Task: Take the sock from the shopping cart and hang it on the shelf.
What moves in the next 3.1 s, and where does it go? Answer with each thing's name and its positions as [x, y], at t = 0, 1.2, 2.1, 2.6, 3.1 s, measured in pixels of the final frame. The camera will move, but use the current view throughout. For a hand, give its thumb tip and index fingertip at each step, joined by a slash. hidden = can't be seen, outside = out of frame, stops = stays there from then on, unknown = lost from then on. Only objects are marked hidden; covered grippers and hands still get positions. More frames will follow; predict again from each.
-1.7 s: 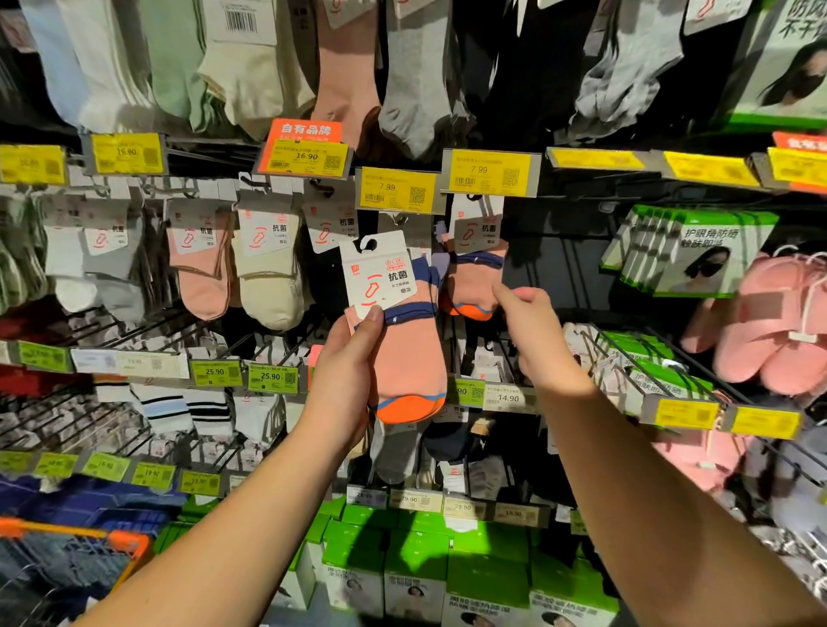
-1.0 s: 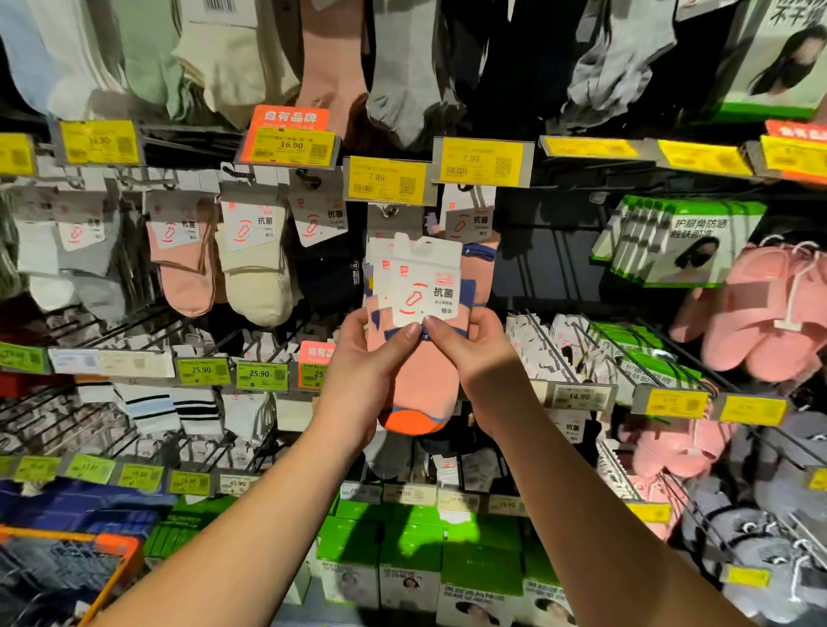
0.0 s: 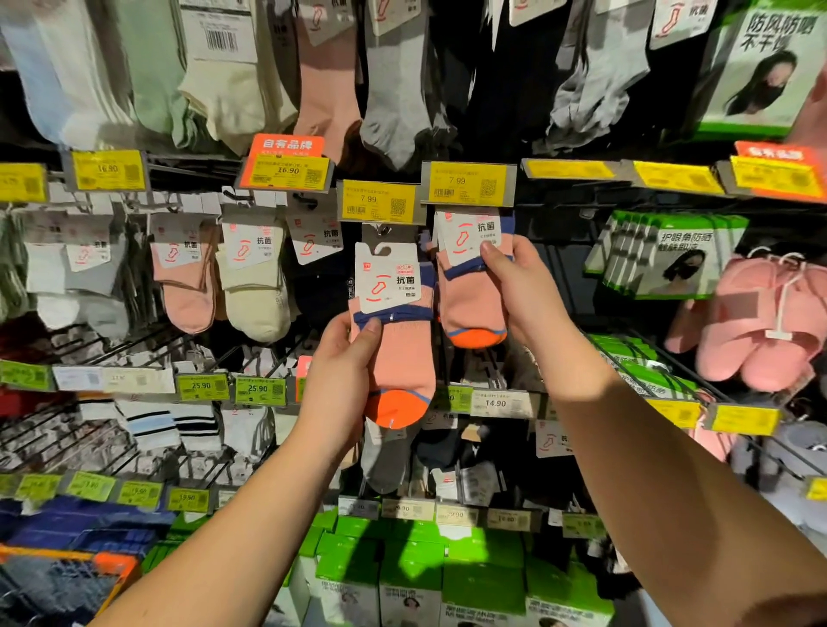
pink socks with navy cuff and orange toe: [397, 341] [400, 341] [459, 303] [472, 286] [461, 285]
left hand: [374, 322]/[378, 311] [379, 321]/[383, 311] [434, 294]/[447, 299] [446, 280]/[459, 281] [443, 303]/[443, 291]
right hand: [478, 242]/[480, 239] [469, 263]/[499, 277] [476, 265]/[466, 264] [490, 249]/[480, 249] [474, 247]/[474, 264]

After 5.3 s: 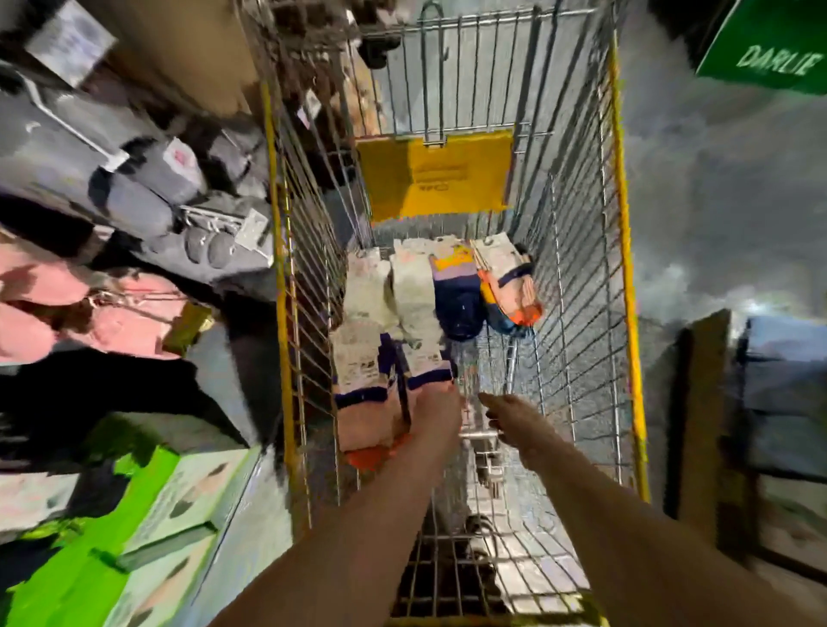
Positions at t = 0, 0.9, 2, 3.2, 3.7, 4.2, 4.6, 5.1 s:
pink socks with navy cuff and orange toe: [428, 378] [438, 377] [404, 326] hidden hidden hidden hidden hidden
left hand: [464, 395]/[466, 401] [447, 384]/[438, 388] [301, 297]/[333, 275] unknown
right hand: [476, 398]/[480, 410] [435, 385]/[440, 396] [419, 347]/[409, 312] unknown

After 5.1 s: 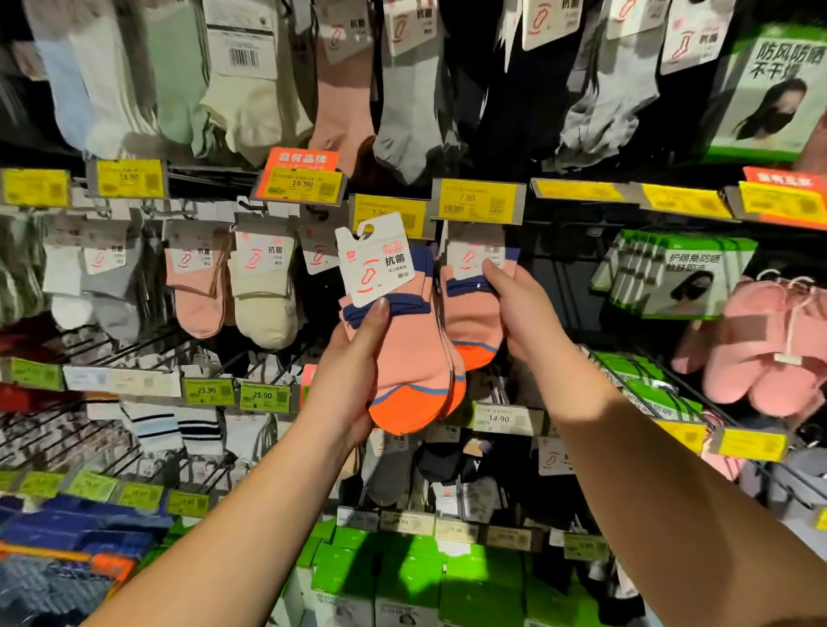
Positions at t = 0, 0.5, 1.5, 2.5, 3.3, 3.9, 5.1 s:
pink socks with navy cuff and orange toe: [473, 300] [465, 293] [475, 272] hidden hidden hidden hidden
pink socks with navy cuff and orange toe: [401, 330] [406, 331] [431, 370] [479, 318] [470, 309] [466, 299] [468, 258]
pink socks with navy cuff and orange toe: hidden hidden [385, 320] [391, 342] [395, 339] [404, 340] [432, 366]
left hand: [387, 307]/[385, 298] [395, 307]/[393, 297] [430, 348]/[400, 332] [364, 307]/[368, 306] [370, 303]/[372, 301] [375, 308]/[379, 304] [391, 331]/[385, 330]
right hand: [484, 265]/[479, 262] [473, 261]/[490, 278] [438, 340]/[436, 320] [490, 281]/[486, 271] [485, 271]/[482, 266] [480, 265]/[504, 282] [439, 336]/[435, 324]

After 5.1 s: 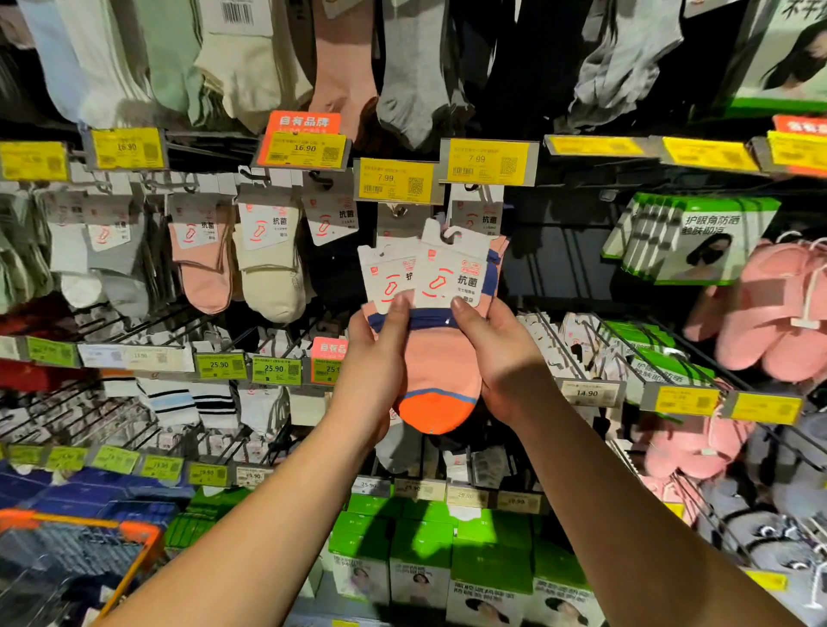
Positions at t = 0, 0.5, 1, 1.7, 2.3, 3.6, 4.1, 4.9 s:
pink socks with navy cuff and orange toe: [443, 334] [495, 301] [479, 271] [480, 269] [477, 266] [481, 198] hidden hidden
pink socks with navy cuff and orange toe: [390, 297] [401, 316] [413, 320] [420, 321] [423, 325] [469, 317] [506, 292] [484, 267]
left hand: [401, 299]/[394, 299] [379, 284]/[375, 276] [389, 287]/[387, 278] [395, 282]/[391, 276] [396, 294]/[398, 287] [402, 299]/[406, 291] [390, 291]/[392, 279] [396, 283]/[392, 274]
right hand: [449, 303]/[445, 292] [507, 270]/[502, 261] [485, 224]/[483, 217] [487, 228]/[498, 245] [490, 233]/[520, 255] [490, 301]/[480, 282] [525, 250]/[514, 252] [497, 228]/[498, 248]

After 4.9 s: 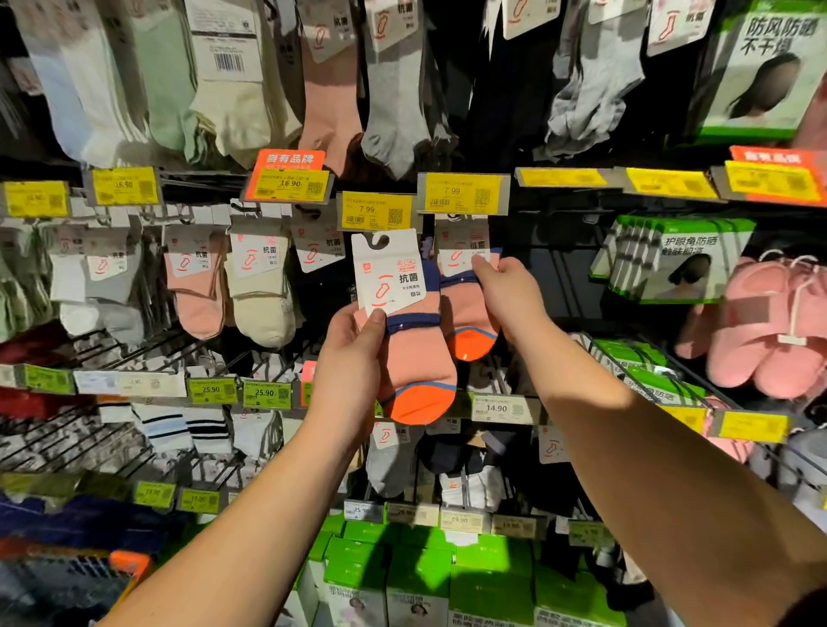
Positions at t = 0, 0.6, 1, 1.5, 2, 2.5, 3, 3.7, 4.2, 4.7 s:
pink socks with navy cuff and orange toe: [408, 334] [420, 339] [450, 345] [462, 307] [468, 294] [460, 291] [462, 268] stops
left hand: [377, 308]/[374, 300] [386, 317]/[385, 306] [429, 323]/[433, 310] [435, 295]/[440, 301] [436, 284]/[447, 290] [441, 318]/[443, 315] [456, 416]/[456, 425] outside outside outside
right hand: [478, 253]/[480, 272] [497, 267]/[511, 286] [474, 322]/[460, 327] [469, 258]/[463, 256] [474, 250]/[467, 254] [472, 252]/[486, 279] [524, 422]/[532, 425] outside outside outside

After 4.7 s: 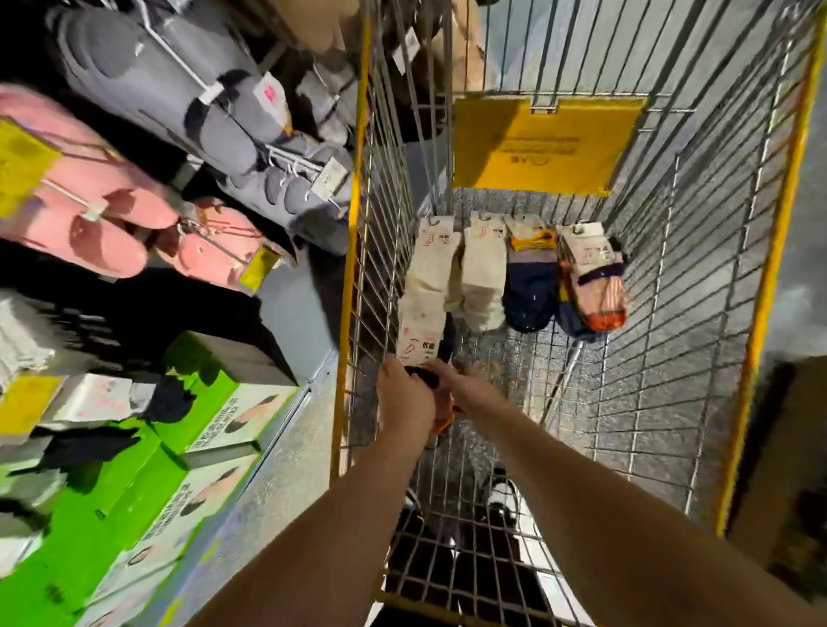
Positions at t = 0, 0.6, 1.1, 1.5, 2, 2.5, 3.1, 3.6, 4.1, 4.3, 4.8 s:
pink socks with navy cuff and orange toe: [424, 368] [436, 368] [478, 380] [345, 373] outside hidden hidden hidden hidden hidden hidden
bunch of pink socks with navy cuffs: hidden [410, 320] [420, 334] [47, 296] hidden hidden hidden hidden hidden hidden hidden
left hand: [414, 370]/[399, 355] [422, 362]/[403, 358] [446, 342]/[463, 351] [21, 400]/[283, 290] unknown
right hand: [417, 352]/[438, 373] [425, 363]/[442, 363] [472, 372]/[477, 349] [240, 417]/[256, 316] unknown

